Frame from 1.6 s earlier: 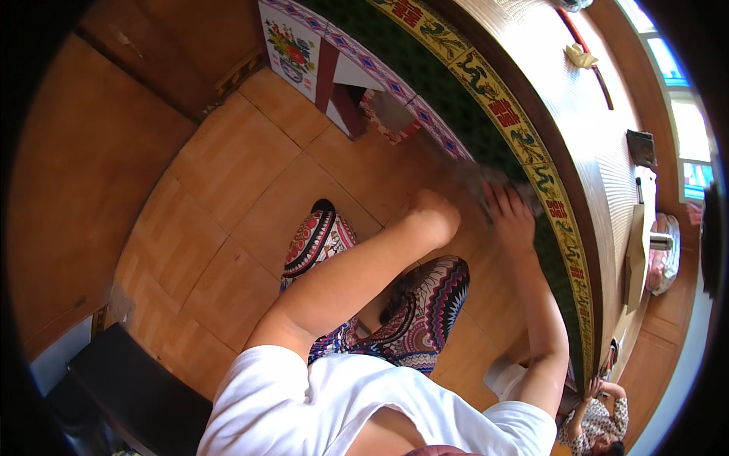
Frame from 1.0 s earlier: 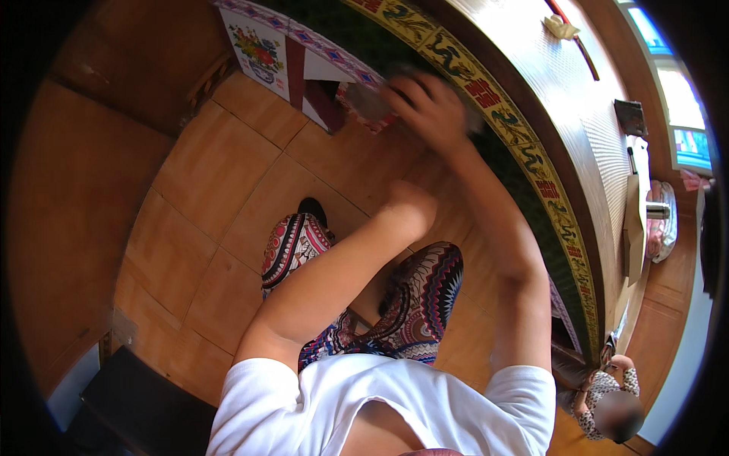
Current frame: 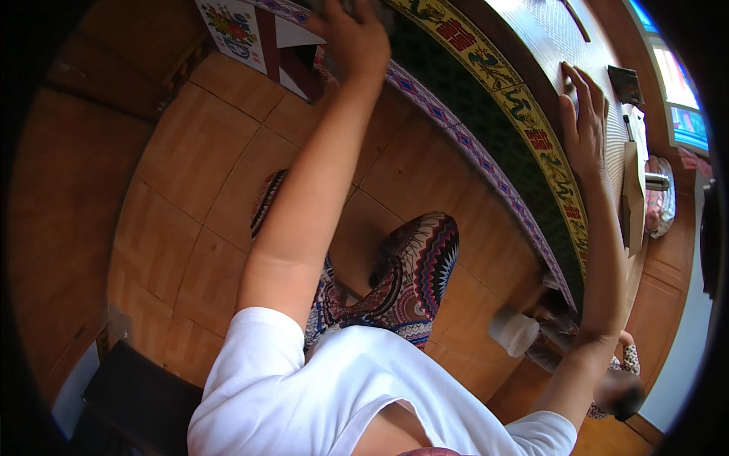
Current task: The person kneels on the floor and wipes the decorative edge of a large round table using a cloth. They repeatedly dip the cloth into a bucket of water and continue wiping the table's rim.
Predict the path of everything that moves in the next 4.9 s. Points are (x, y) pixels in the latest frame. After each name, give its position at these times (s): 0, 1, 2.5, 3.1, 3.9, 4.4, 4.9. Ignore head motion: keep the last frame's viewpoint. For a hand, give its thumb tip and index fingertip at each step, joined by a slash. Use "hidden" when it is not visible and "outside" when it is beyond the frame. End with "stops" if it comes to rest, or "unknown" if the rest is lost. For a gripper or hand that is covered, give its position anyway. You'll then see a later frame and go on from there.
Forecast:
gray-brown cleaning cloth: (351, 16) (365, 60) (318, 18) (461, 127) (458, 119) (422, 83) (402, 68)
left hand: (372, 4)/outside (402, 40)/(381, 30) (339, 4)/(327, 2) (469, 139)/(451, 108) (466, 127)/(443, 95) (433, 112)/(427, 81) (419, 87)/(411, 62)

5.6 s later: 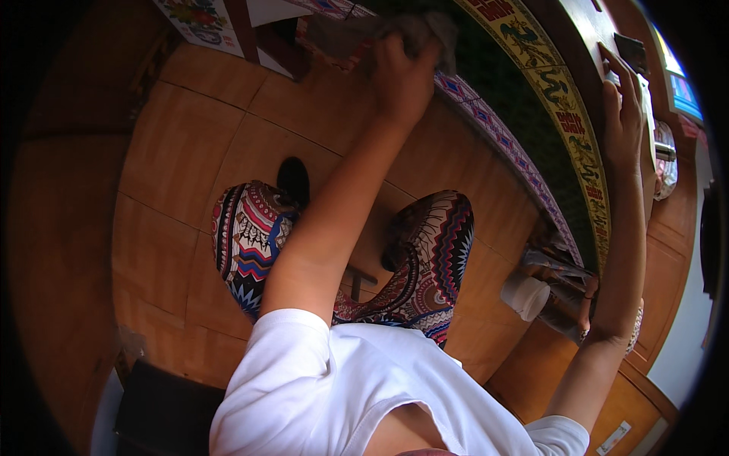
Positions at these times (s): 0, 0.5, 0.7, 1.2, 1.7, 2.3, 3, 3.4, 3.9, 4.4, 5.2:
gray-brown cleaning cloth: (419, 36) (433, 54) (426, 44) (434, 60) (360, 26) (388, 92) (456, 91) (459, 93) (466, 95) (470, 96) (481, 100)
left hand: (426, 61)/(434, 36) (447, 80)/(457, 54) (439, 59)/(425, 23) (451, 85)/(476, 63) (426, 37)/(413, 5) (383, 33)/(392, 42) (471, 34)/(469, 43) (475, 36)/(470, 46) (486, 42)/(479, 50) (487, 41)/(493, 54) (496, 46)/(511, 62)
right hand: (607, 82)/(606, 51) (605, 80)/(605, 52) (606, 80)/(605, 53) (604, 78)/(603, 51) (601, 81)/(601, 53) (483, 125)/(466, 121) (503, 122)/(534, 100) (520, 127)/(545, 99) (529, 134)/(547, 105) (533, 129)/(566, 111) (541, 126)/(572, 108)

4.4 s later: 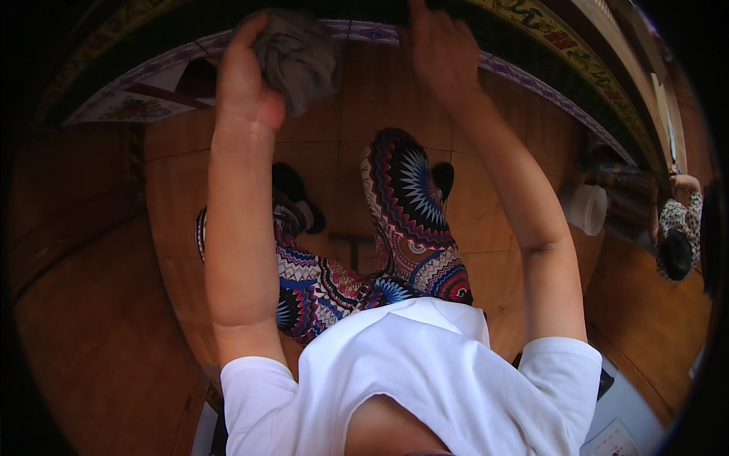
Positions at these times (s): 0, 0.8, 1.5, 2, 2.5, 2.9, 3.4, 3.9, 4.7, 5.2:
gray-brown cleaning cloth: (298, 57) (297, 56) (304, 54) (475, 55) (301, 11) (528, 70) (273, 26) (537, 82) (570, 93) (441, 37)
left hand: (261, 17)/(292, 12) (263, 15)/(294, 8) (272, 14)/(293, 13) (349, 35)/(336, 9) (238, 7)/outside (237, 21)/(239, 9) (255, 20)/(251, 10) (259, 38)/(258, 23) unknown
right hand: (410, 29)/outside (406, 21)/outside (411, 37)/(396, 1) (475, 65)/(508, 49) (282, 53)/(253, 43) (531, 87)/(517, 66) (248, 57)/(229, 48) (537, 87)/(531, 68) (559, 96)/(561, 85) (435, 61)/(448, 35)

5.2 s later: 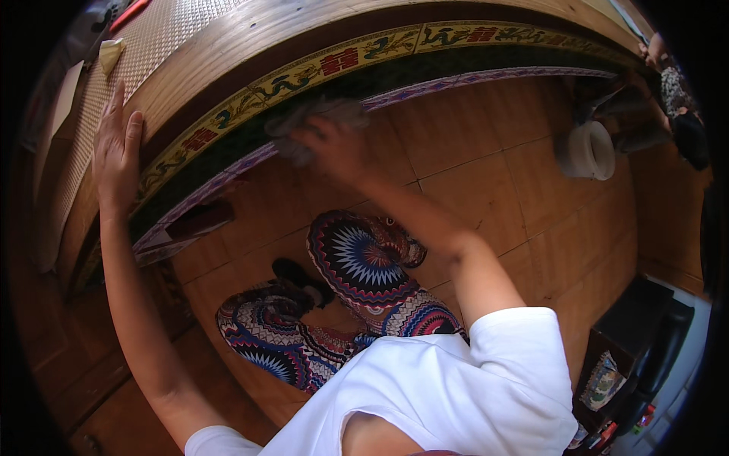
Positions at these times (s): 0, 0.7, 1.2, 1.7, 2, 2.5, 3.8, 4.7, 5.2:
gray-brown cleaning cloth: (312, 125) (449, 70) (431, 83) (299, 134) (234, 167) (461, 90) (230, 198) (256, 177) (243, 188)
left hand: (138, 111)/(123, 81) (136, 119)/(122, 90) (138, 126)/(120, 110) (158, 114)/(139, 97) (152, 112)/(137, 94) (166, 111)/(154, 99) (303, 247)/(299, 234) (317, 240)/(315, 233) (266, 205)/(261, 203)
right hand: (324, 145)/(313, 122) (431, 65)/(449, 51) (423, 103)/(416, 87) (300, 143)/(298, 132) (245, 181)/(224, 184) (470, 85)/(460, 72) (233, 199)/(218, 203) (262, 173)/(248, 176) (258, 187)/(233, 180)

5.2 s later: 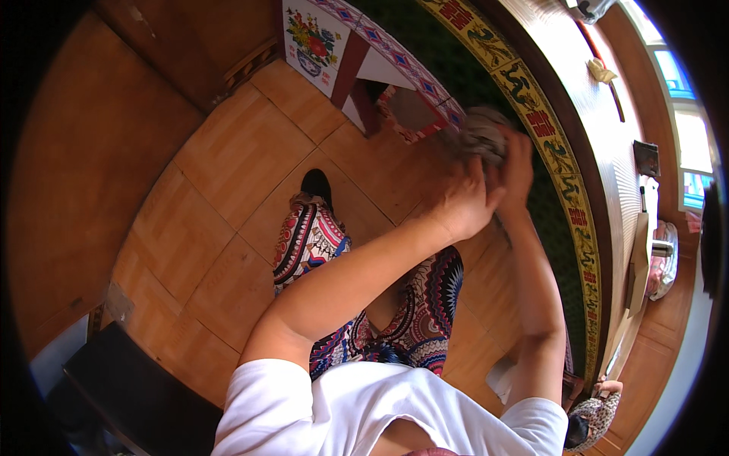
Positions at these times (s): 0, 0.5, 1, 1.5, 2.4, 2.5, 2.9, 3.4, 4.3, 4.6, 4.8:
gray-brown cleaning cloth: (485, 137) (562, 164) (584, 140) (607, 169) (610, 178) (610, 177) (606, 177) (606, 175) (538, 114) (458, 80) (470, 86)
left hand: (497, 194)/(470, 162) (504, 154)/(481, 133) (449, 74)/(413, 45) (420, 70)/(408, 37) (429, 67)/(408, 29) (430, 66)/(413, 27) (424, 71)/(397, 40) (422, 38)/outside (554, 142)/(523, 101) (486, 97)/(450, 74) (500, 111)/(471, 87)
right hand: (492, 160)/(499, 127) (570, 173)/(593, 139) (597, 144)/(606, 110) (615, 172)/(616, 145) (611, 169)/(620, 140) (611, 169)/(620, 140) (608, 173)/(620, 142) (607, 174)/(622, 143) (557, 157)/(574, 105) (553, 97)/(566, 45) (549, 98)/(564, 48)

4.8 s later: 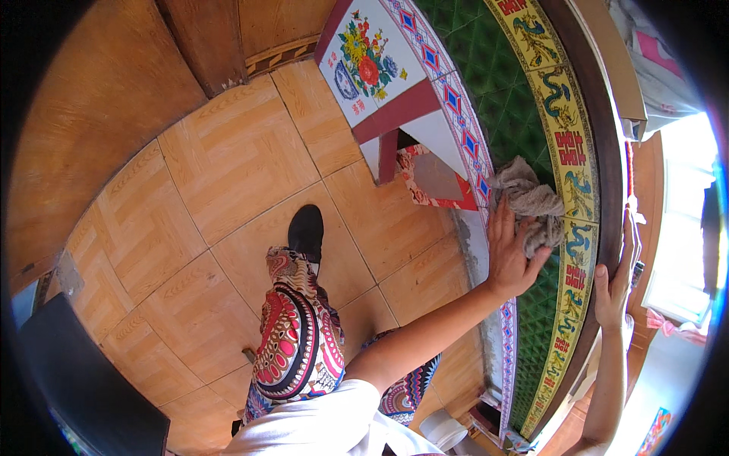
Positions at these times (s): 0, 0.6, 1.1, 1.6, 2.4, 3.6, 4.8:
gray-brown cleaning cloth: (529, 203) (514, 112) (426, 29) (407, 46) (414, 47) (429, 61) (400, 65)
left hand: (545, 240)/(530, 206) (519, 122)/(498, 98) (435, 4)/outside (426, 27)/(431, 2) (433, 25)/outside (437, 59)/(452, 27) (429, 55)/(438, 31)
right hand: (602, 266)/(631, 216) (605, 262)/(632, 223) (606, 261)/(631, 225) (609, 270)/(636, 236) (611, 277)/(637, 246) (610, 274)/(637, 242) unknown

